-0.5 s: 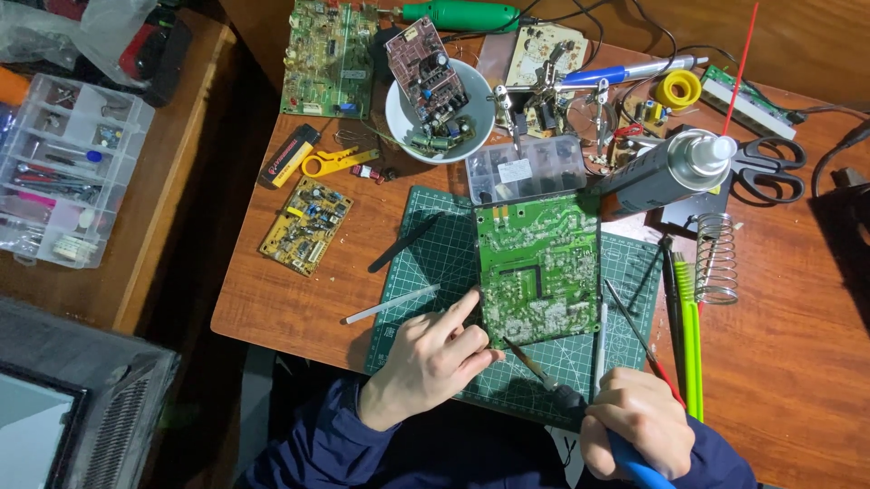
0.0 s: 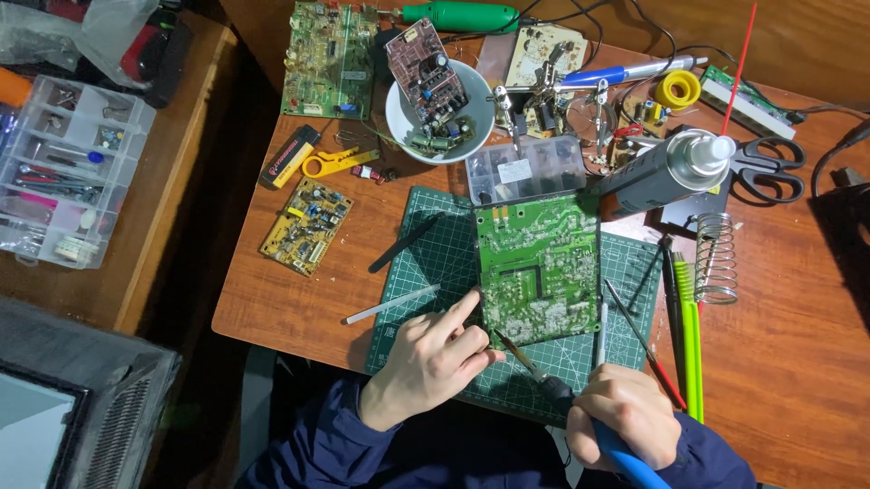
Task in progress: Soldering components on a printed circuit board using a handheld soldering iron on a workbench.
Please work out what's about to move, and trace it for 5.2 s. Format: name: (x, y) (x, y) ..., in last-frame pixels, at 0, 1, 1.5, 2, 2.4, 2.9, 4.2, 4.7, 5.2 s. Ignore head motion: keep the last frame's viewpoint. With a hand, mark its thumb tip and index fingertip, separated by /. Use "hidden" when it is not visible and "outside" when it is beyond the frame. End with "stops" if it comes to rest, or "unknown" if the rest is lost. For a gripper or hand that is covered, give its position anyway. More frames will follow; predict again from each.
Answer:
right hand: (572, 401)/(573, 406) (572, 426)/(578, 413) (570, 424)/(577, 413) (568, 403)/(577, 408) (584, 395)/(589, 409) (575, 397)/(580, 412) (574, 415)/(578, 417) (572, 394)/(575, 412) (572, 403)/(575, 413)

